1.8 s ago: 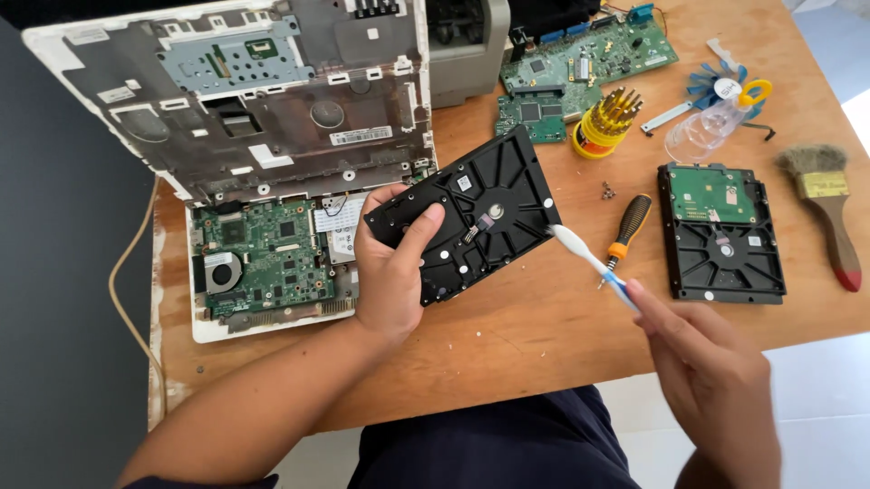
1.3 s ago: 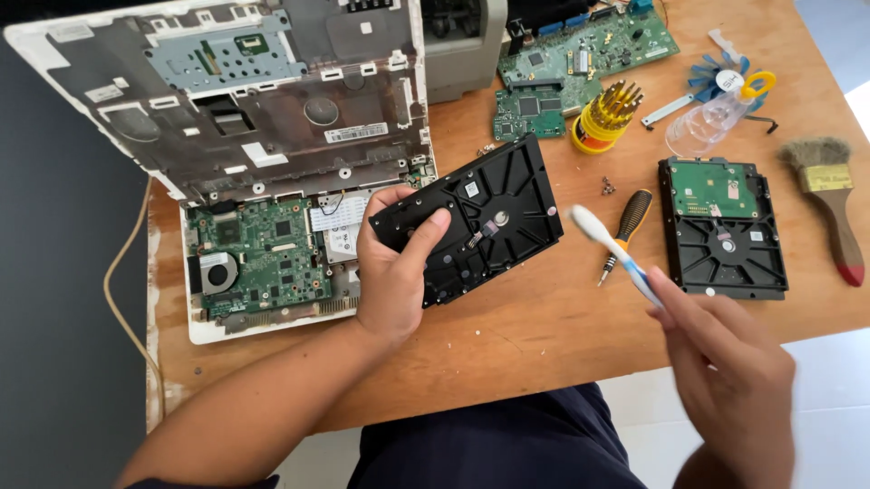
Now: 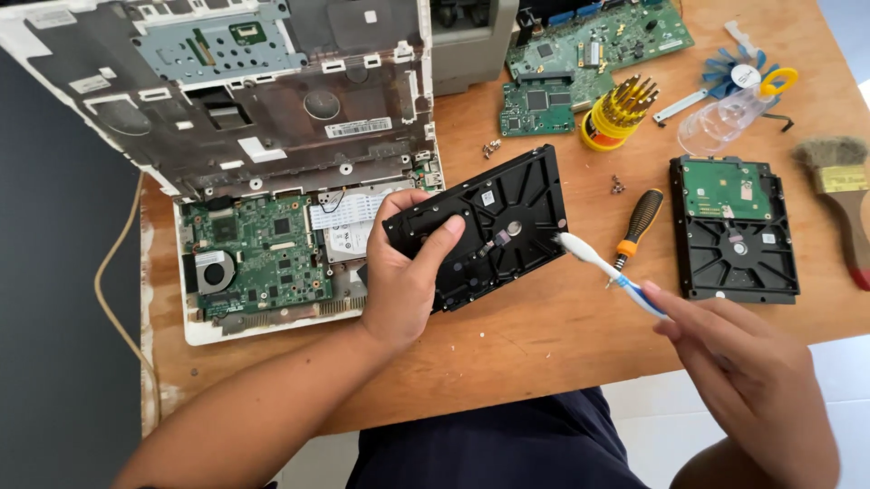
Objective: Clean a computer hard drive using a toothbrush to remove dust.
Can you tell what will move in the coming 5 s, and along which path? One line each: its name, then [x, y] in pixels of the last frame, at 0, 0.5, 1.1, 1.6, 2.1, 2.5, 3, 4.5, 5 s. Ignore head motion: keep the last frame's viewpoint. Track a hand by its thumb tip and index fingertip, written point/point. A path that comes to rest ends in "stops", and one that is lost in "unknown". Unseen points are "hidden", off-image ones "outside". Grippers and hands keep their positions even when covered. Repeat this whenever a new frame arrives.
white and blue toothbrush: [617, 277] [599, 268] [574, 280] [598, 294] [587, 283] [559, 282] [566, 306] [535, 314] [502, 310]
left hand: [455, 222]/[430, 208] [450, 218]/[424, 202] [446, 216]/[420, 199] [450, 218]/[429, 203] [444, 214]/[420, 199] [438, 212]/[421, 199] [410, 202]/[423, 206] [397, 201]/[420, 211] [393, 199]/[421, 205]
right hand: [674, 336]/[651, 286] [648, 323]/[628, 280] [623, 327]/[595, 285] [651, 341]/[622, 297] [640, 334]/[615, 292] [610, 331]/[579, 288] [622, 351]/[589, 308] [593, 353]/[557, 310] [567, 344]/[522, 313]

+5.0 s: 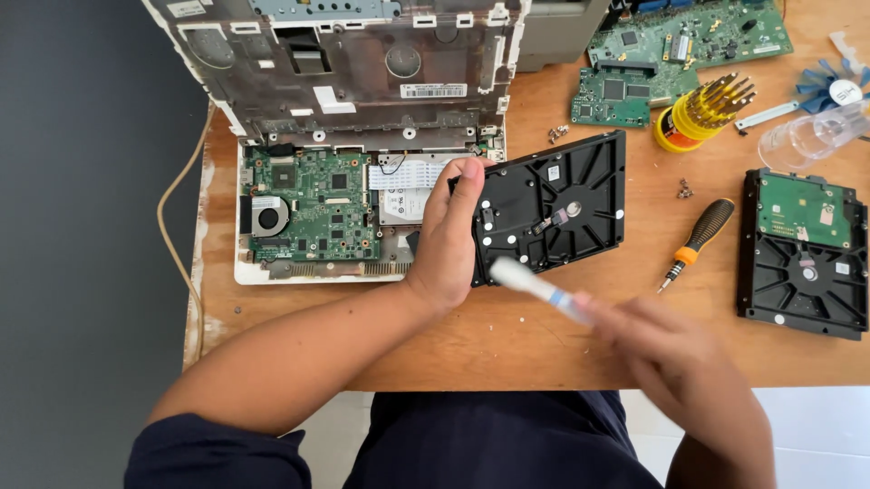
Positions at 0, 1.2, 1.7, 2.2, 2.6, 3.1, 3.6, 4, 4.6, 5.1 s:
white and blue toothbrush: [556, 296] [569, 239] [547, 245] [530, 250] [541, 307] [534, 295] [538, 290] [526, 249] [605, 281] [586, 285]
left hand: [470, 164]/[493, 175] [463, 162]/[522, 161] [467, 162]/[525, 163] [462, 163]/[512, 161] [460, 164]/[509, 152] [462, 163]/[514, 154] [463, 165]/[515, 157] [460, 164]/[512, 162] [451, 156]/[519, 162] [450, 156]/[521, 166]
right hand: [620, 342]/[579, 301] [607, 292]/[592, 246] [588, 299]/[569, 253] [579, 297]/[553, 259] [621, 350]/[566, 314] [605, 342]/[556, 298] [612, 333]/[562, 294] [594, 297]/[550, 254] [654, 340]/[634, 294] [631, 336]/[612, 290]

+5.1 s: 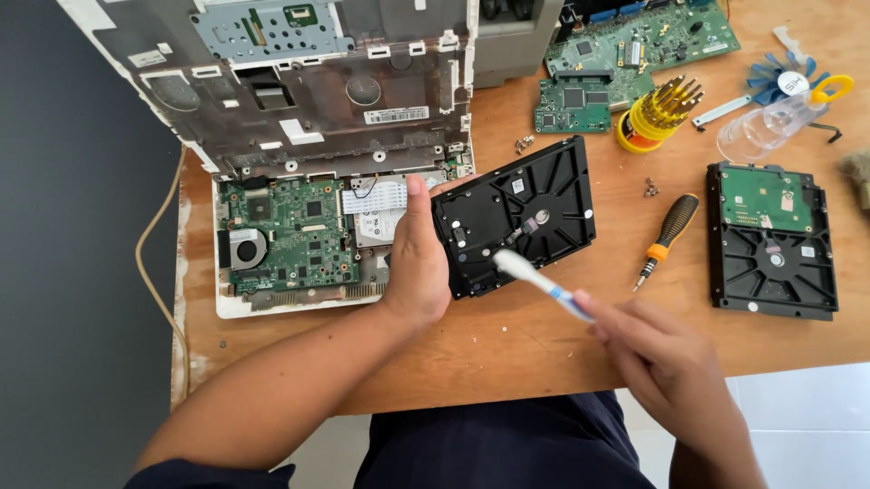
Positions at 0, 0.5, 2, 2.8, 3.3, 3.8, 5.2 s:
white and blue toothbrush: [556, 292] [553, 302] [564, 254] [579, 247] [588, 281] [580, 297] [611, 286]
right hand: [604, 338]/[580, 295] [606, 347]/[574, 306] [612, 305]/[591, 266] [620, 297]/[605, 259] [641, 327]/[614, 288] [627, 341]/[601, 306] [654, 332]/[631, 295]

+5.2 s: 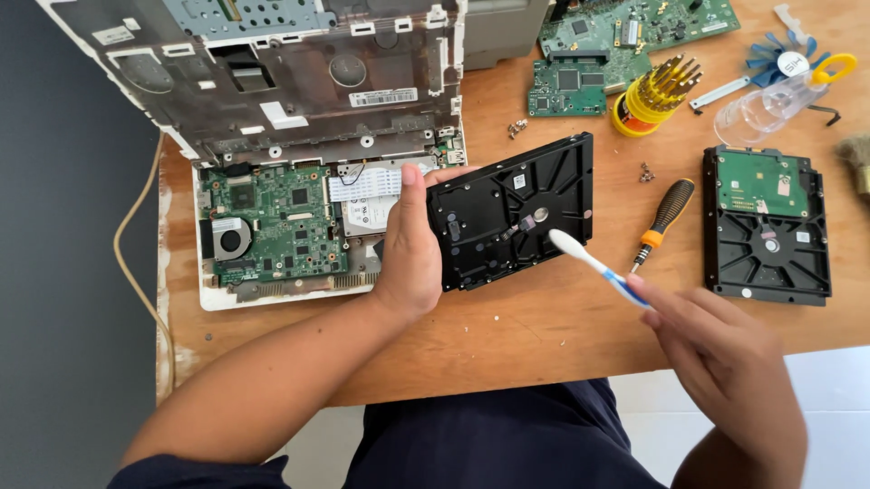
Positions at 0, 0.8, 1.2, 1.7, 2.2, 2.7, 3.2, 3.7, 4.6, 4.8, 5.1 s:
white and blue toothbrush: [609, 274] [624, 277] [618, 275] [609, 301] [566, 325] [555, 326] [552, 316] [514, 315] [549, 257] [533, 268] [540, 241]
right hand: [653, 321]/[630, 283] [672, 326]/[644, 281] [667, 322]/[638, 280] [662, 348]/[632, 299] [628, 362]/[589, 325] [614, 362]/[575, 324] [611, 355]/[572, 315] [578, 346]/[538, 316] [606, 286]/[579, 262] [594, 299]/[560, 277] [595, 278]/[567, 247]

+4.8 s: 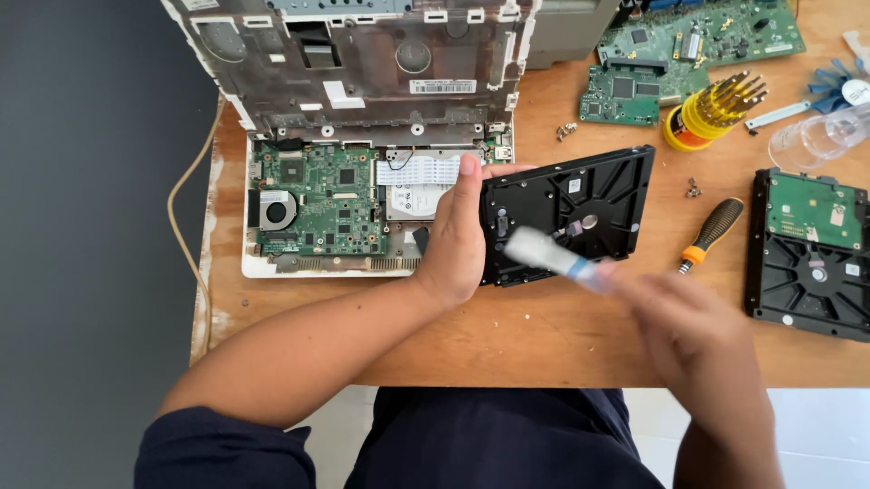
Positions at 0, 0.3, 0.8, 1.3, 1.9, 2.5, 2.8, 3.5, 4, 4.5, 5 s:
black hard drive without circuit board: [563, 217] [563, 217] [564, 216] [604, 254] [611, 260] [609, 262] [614, 261] [612, 259] [604, 252] [607, 252] [586, 240]
white and blue toothbrush: [576, 268] [588, 241] [557, 244] [647, 264] [641, 321] [716, 302] [588, 323] [748, 310] [584, 308] [788, 282] [756, 257]
left hand: [464, 159]/[533, 177] [465, 159]/[537, 180] [458, 156]/[536, 173] [596, 297]/[590, 222] [590, 282]/[602, 245] [596, 283]/[601, 249] [598, 283]/[607, 248] [601, 278]/[606, 244] [590, 278]/[594, 239] [592, 269]/[596, 238] [583, 241]/[575, 209]
right hand: [636, 305]/[604, 279] [641, 283]/[616, 249] [601, 294]/[578, 253] [704, 332]/[678, 277] [740, 439]/[680, 336] [766, 377]/[744, 319] [660, 387]/[625, 330] [790, 387]/[786, 324] [647, 369]/[617, 317] [823, 353]/[823, 301] [786, 324]/[787, 270]

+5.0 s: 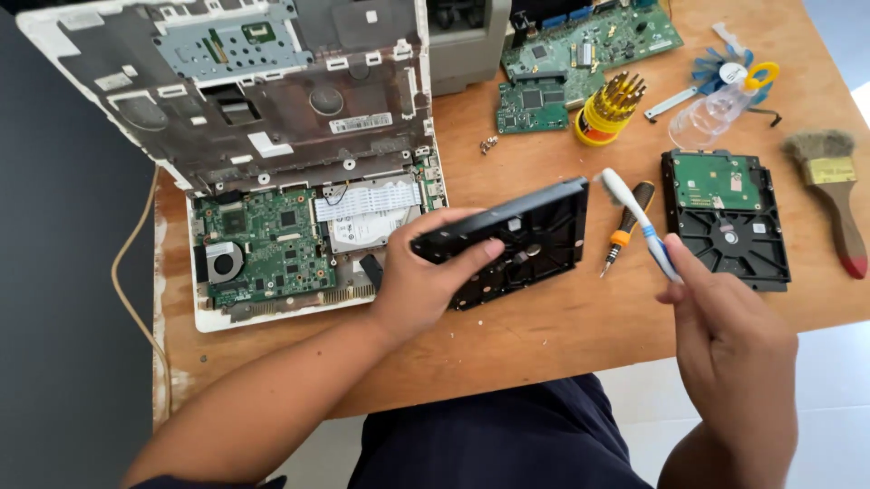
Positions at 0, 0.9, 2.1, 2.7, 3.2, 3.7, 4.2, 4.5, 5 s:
black hard drive without circuit board: [503, 244] [486, 222] [485, 225] [486, 227] stops
white and blue toothbrush: [650, 234] [665, 260] [625, 260] [609, 259] [626, 233] [612, 240] [572, 235] [585, 234] [547, 253]
left hand: [499, 245]/[489, 218] [462, 213]/[453, 204] [471, 217]/[461, 207] [474, 222]/[462, 207] [477, 225]/[469, 213] [482, 232]/[472, 213] [481, 230]/[472, 211] [483, 230]/[474, 213] [446, 202]/[457, 207]
right hand: [686, 288]/[673, 240] [710, 307]/[692, 258] [683, 309]/[658, 266] [669, 303]/[636, 264] [655, 277]/[651, 235] [656, 283]/[638, 244] [619, 277]/[595, 242] [619, 276]/[610, 240] [595, 295]/[569, 258]

